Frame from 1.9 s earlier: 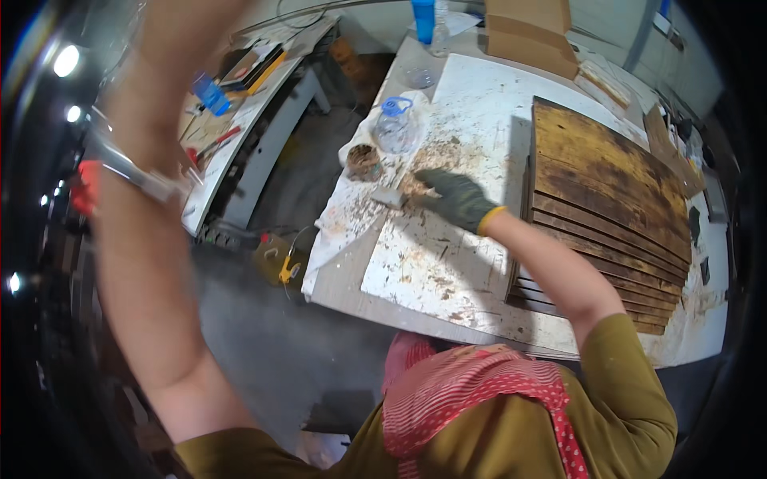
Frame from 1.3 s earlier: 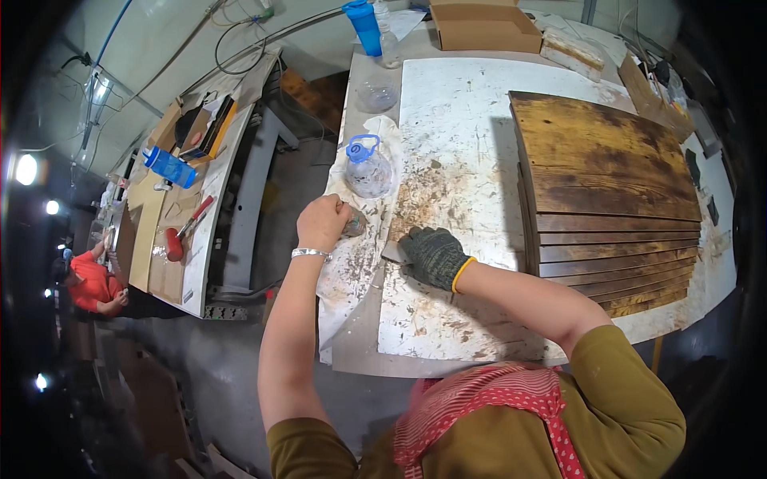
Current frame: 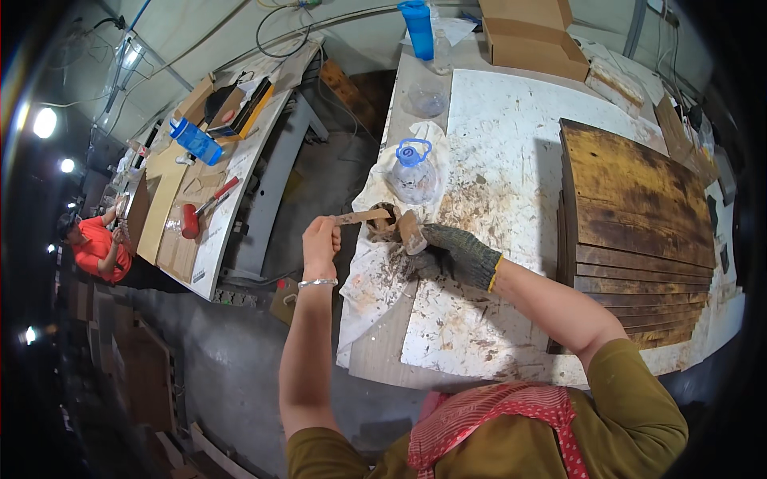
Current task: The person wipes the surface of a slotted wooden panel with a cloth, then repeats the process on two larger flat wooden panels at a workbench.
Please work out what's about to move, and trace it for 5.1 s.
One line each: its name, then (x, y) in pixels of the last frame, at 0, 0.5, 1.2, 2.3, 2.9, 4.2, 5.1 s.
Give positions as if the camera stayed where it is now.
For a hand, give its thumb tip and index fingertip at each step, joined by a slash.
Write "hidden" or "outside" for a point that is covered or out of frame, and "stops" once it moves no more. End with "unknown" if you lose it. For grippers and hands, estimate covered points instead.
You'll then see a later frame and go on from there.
small grey-white applicator pad: (411, 232) (405, 235) (403, 233) (406, 228) (405, 226) (402, 222) (416, 210)
flat wooden stirring stick: (361, 217) (365, 232) (371, 246) (381, 244) (382, 241) (371, 230) (365, 224)
left hand: (331, 216)/(334, 228) (341, 242)/(347, 248) (365, 278)/(366, 271) (369, 259)/(373, 262) (373, 260)/(376, 263) (362, 249)/(365, 253) (355, 227)/(352, 228)
right hand: (423, 231)/(410, 235) (422, 229)/(400, 239) (418, 219)/(399, 232) (424, 220)/(402, 228) (421, 222)/(403, 228) (415, 211)/(399, 220) (429, 211)/(420, 214)

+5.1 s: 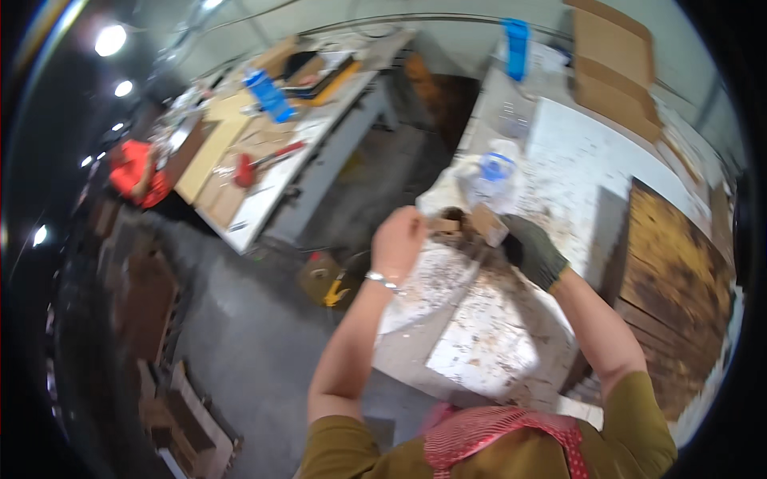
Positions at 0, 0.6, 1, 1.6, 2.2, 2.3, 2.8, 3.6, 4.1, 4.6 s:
small grey-white applicator pad: (487, 224) (491, 220) (519, 265) (662, 441) (670, 425) (670, 424) (606, 413) (568, 389) (654, 412) (683, 412)
flat wooden stirring stick: (440, 224) (437, 218) (434, 220) hidden hidden hidden (473, 238) stops
left hand: (421, 223)/(419, 223) (421, 210)/(422, 207) (417, 212)/(412, 210) (588, 251)/(590, 226) (589, 247)/(585, 221) (592, 249)/(587, 223) (613, 264)/(609, 234) (612, 263)/(608, 236) (586, 248)/(582, 222) (583, 248)/(576, 218)
right hand: (498, 228)/(486, 228) (491, 235)/(485, 215) (524, 278)/(511, 270) (663, 438)/(666, 434) (663, 430)/(671, 426) (663, 429)/(671, 426) (599, 422)/(611, 417) (569, 412)/(577, 395) (648, 426)/(660, 408) (677, 419)/(685, 413)

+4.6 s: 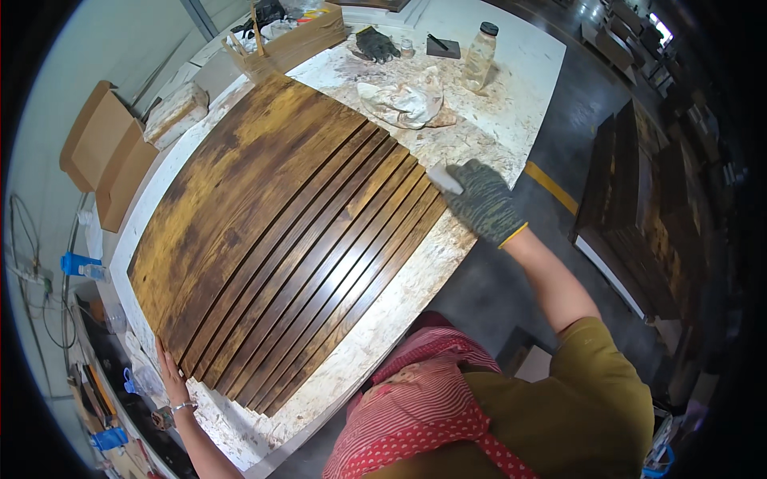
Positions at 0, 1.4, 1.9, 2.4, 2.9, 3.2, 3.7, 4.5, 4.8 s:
small grey-white applicator pad: (443, 180) (258, 420) (245, 408) (284, 361) (436, 174) (435, 157) (403, 193) (221, 397) (223, 393)
left hand: (167, 353)/(156, 336) (172, 337)/(166, 318) (173, 338)/(164, 318) (172, 344)/(162, 325) (170, 351)/(157, 331) (165, 351)/(158, 333) (171, 348)/(157, 331) (172, 330)/(169, 315) (168, 323)/(166, 312)
right hand: (448, 196)/(451, 172) (278, 422)/(263, 407) (265, 416)/(255, 403) (306, 370)/(290, 352) (439, 193)/(444, 170) (432, 173)/(440, 153) (405, 208)/(412, 183) (243, 409)/(229, 395) (244, 402)/(236, 387)

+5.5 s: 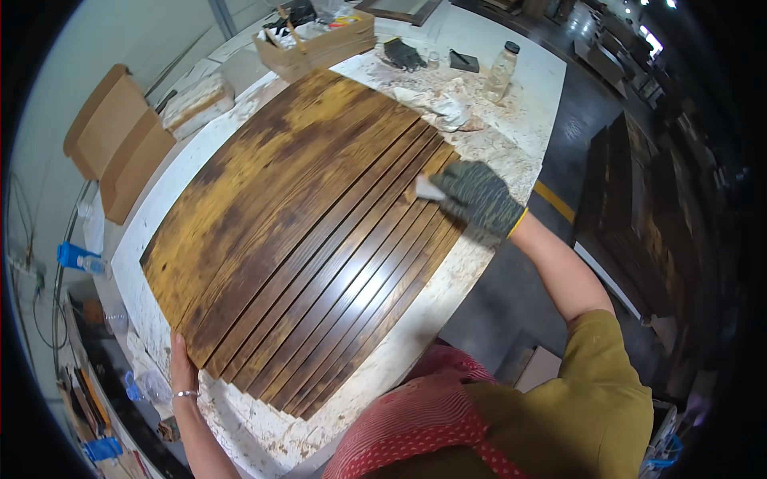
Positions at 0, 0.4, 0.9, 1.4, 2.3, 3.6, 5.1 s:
small grey-white applicator pad: (428, 188) (388, 220) (458, 141) (445, 168) (418, 147) (368, 200) (212, 364)
left hand: (175, 333)/(179, 320) (175, 337)/(178, 326) (172, 339)/(176, 329) (171, 340)/(174, 334) (169, 340)/(170, 331) (183, 333)/(178, 325) (192, 317)/(191, 305)
right hand: (446, 206)/(437, 178) (410, 223)/(406, 214) (456, 158)/(461, 148) (456, 169)/(456, 156) (432, 163)/(433, 144) (369, 225)/(372, 196) (233, 380)/(217, 354)

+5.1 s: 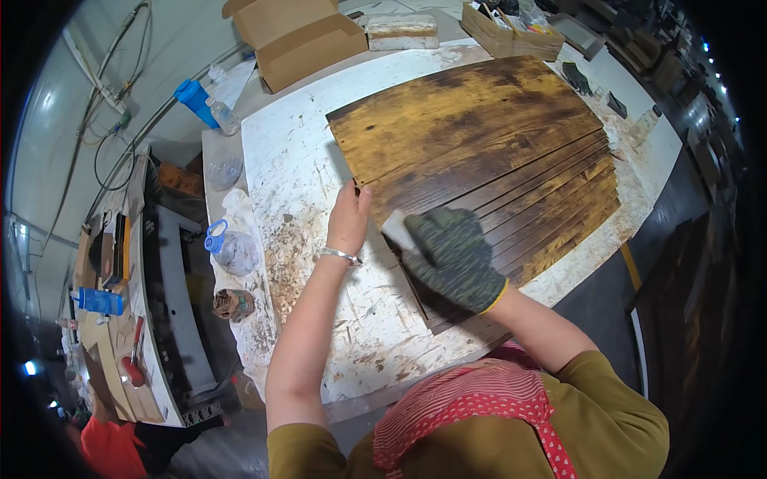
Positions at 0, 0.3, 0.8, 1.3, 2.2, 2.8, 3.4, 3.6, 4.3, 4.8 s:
small grey-white applicator pad: (399, 230) (411, 220) (389, 216) (383, 216) (480, 170) (559, 135) (608, 133) (558, 164) (388, 266) (393, 257)
left hand: (367, 187)/(358, 180) (370, 187)/(353, 177) (367, 187)/(348, 179) (370, 176)/(350, 170) (353, 178)/(330, 178) (324, 194)/(311, 193) (324, 197)/(313, 192) (331, 194)/(315, 193) (357, 183)/(335, 178) (364, 177)/(346, 167)
right hand: (413, 255)/(417, 220) (417, 245)/(423, 216) (412, 232)/(416, 204) (408, 236)/(403, 209) (496, 192)/(495, 178) (572, 145)/(573, 137) (606, 140)/(610, 129) (559, 180)/(563, 160) (415, 283)/(407, 264) (429, 264)/(418, 246)

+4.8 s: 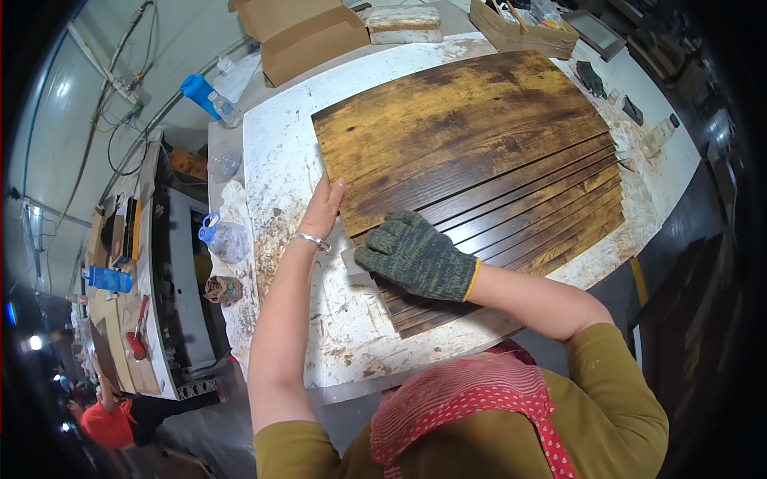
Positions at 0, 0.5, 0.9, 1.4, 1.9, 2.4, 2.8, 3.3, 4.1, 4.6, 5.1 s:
small grey-white applicator pad: (355, 261) (369, 251) (449, 229) (358, 269) (574, 175) (490, 197) (616, 168) (473, 232) (351, 294) (395, 270) (473, 239)
right hand: (392, 271)/(380, 252) (403, 263)/(392, 245) (466, 239)/(461, 222) (390, 273)/(381, 264) (580, 193)/(581, 177) (506, 199)/(509, 201) (615, 176)/(621, 167) (494, 251)/(491, 227) (371, 305)/(366, 285) (419, 295)/(417, 267) (490, 253)/(493, 234)

